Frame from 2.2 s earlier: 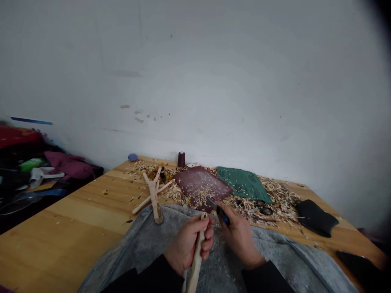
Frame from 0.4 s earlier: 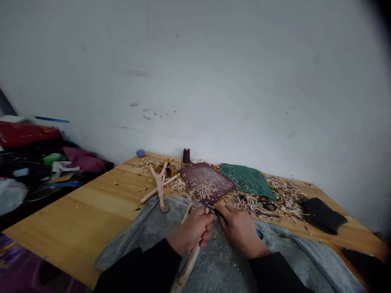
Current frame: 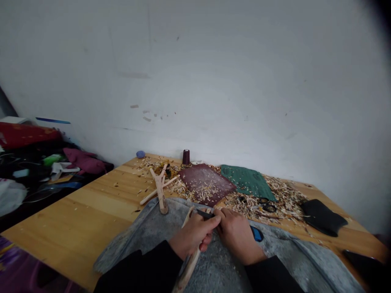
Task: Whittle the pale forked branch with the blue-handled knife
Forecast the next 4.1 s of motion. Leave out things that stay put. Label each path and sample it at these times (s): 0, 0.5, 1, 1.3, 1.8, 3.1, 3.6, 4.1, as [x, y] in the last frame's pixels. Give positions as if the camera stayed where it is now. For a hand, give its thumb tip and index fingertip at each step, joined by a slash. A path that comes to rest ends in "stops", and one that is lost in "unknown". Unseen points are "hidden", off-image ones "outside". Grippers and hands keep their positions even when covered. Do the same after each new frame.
left hand: [223, 217]/[214, 225] [221, 218]/[213, 230] [221, 216]/[215, 226] [221, 214]/[215, 223] [219, 210]/[212, 221] [219, 216]/[212, 228] [219, 217]/[212, 233] [218, 215]/[213, 228]
right hand: [218, 219]/[217, 221] [221, 220]/[217, 219] [225, 220]/[219, 216] [225, 220]/[219, 217] [226, 216]/[221, 214] [223, 219]/[216, 217] [222, 220]/[216, 219] [226, 219]/[219, 216]

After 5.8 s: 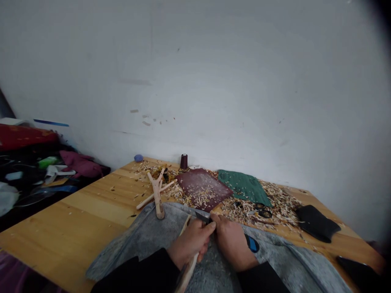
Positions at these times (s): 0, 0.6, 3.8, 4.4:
pale forked branch: [192, 265] [191, 265] [195, 253] [187, 264]
blue-handled knife: [249, 242] [249, 242] [220, 219] [220, 223]
left hand: [218, 221]/[209, 233] [217, 223]/[210, 234] [197, 209]/[194, 213] [213, 225]/[210, 232]
right hand: [218, 225]/[212, 223] [218, 226]/[211, 221] [225, 221]/[218, 218] [223, 222]/[214, 215]

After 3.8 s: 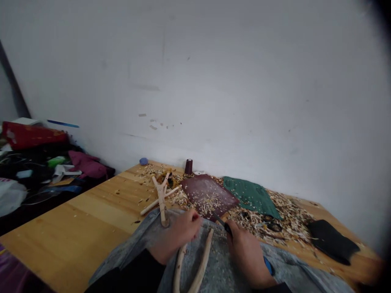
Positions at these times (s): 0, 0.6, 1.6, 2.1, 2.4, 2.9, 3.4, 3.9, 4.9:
pale forked branch: [203, 265] [197, 277] [194, 288] [192, 289] [193, 289] [193, 287] [193, 284] [193, 285] [193, 280]
blue-handled knife: [228, 229] [227, 233] [260, 255] [260, 259] [261, 261] [262, 264] [258, 259] stops
left hand: [204, 217]/[201, 221] [223, 237]/[220, 244] [223, 238]/[213, 257] [219, 235]/[211, 254] [219, 235]/[211, 252] [218, 234]/[212, 249] [220, 243]/[210, 258] [221, 239]/[212, 256] [222, 237]/[212, 249]
right hand: [233, 231]/[226, 227] [231, 232]/[222, 224] [223, 240]/[217, 240] [224, 240]/[218, 239] [225, 240]/[220, 237] [227, 238]/[221, 236] [221, 241]/[215, 237] stops

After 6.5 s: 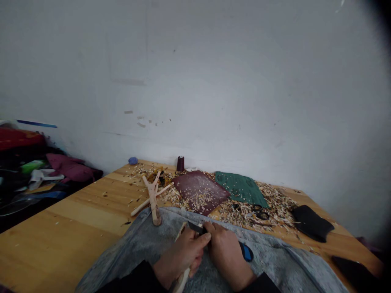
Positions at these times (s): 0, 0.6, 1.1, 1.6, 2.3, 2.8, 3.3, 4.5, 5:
left hand: [210, 233]/[203, 241] [210, 232]/[205, 241] [209, 230]/[202, 242] [209, 232]/[203, 241] [209, 232]/[205, 241] [208, 228]/[202, 244] [209, 234]/[203, 253] [207, 230]/[202, 249] [209, 234]/[201, 255]

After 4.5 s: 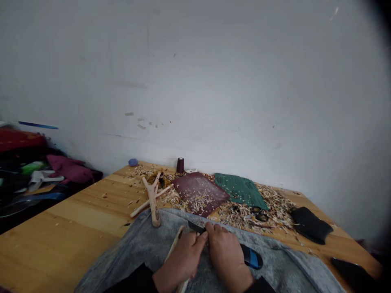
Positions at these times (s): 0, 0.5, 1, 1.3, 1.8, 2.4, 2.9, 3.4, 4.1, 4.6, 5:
right hand: [216, 235]/[208, 233] [211, 238]/[204, 238] [212, 237]/[206, 237] [212, 238]/[205, 239] [213, 238]/[206, 235] [211, 237]/[204, 237] [213, 238]/[205, 236] [215, 238]/[207, 235] [208, 239]/[201, 236] stops

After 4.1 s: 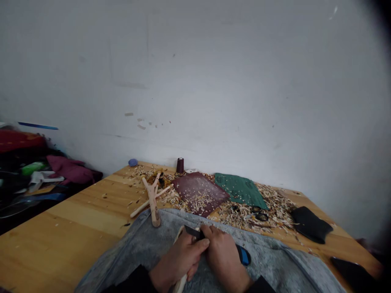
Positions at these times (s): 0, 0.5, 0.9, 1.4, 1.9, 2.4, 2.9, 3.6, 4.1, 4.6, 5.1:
left hand: [207, 239]/[201, 249] [206, 231]/[199, 246] [207, 233]/[200, 245] stops

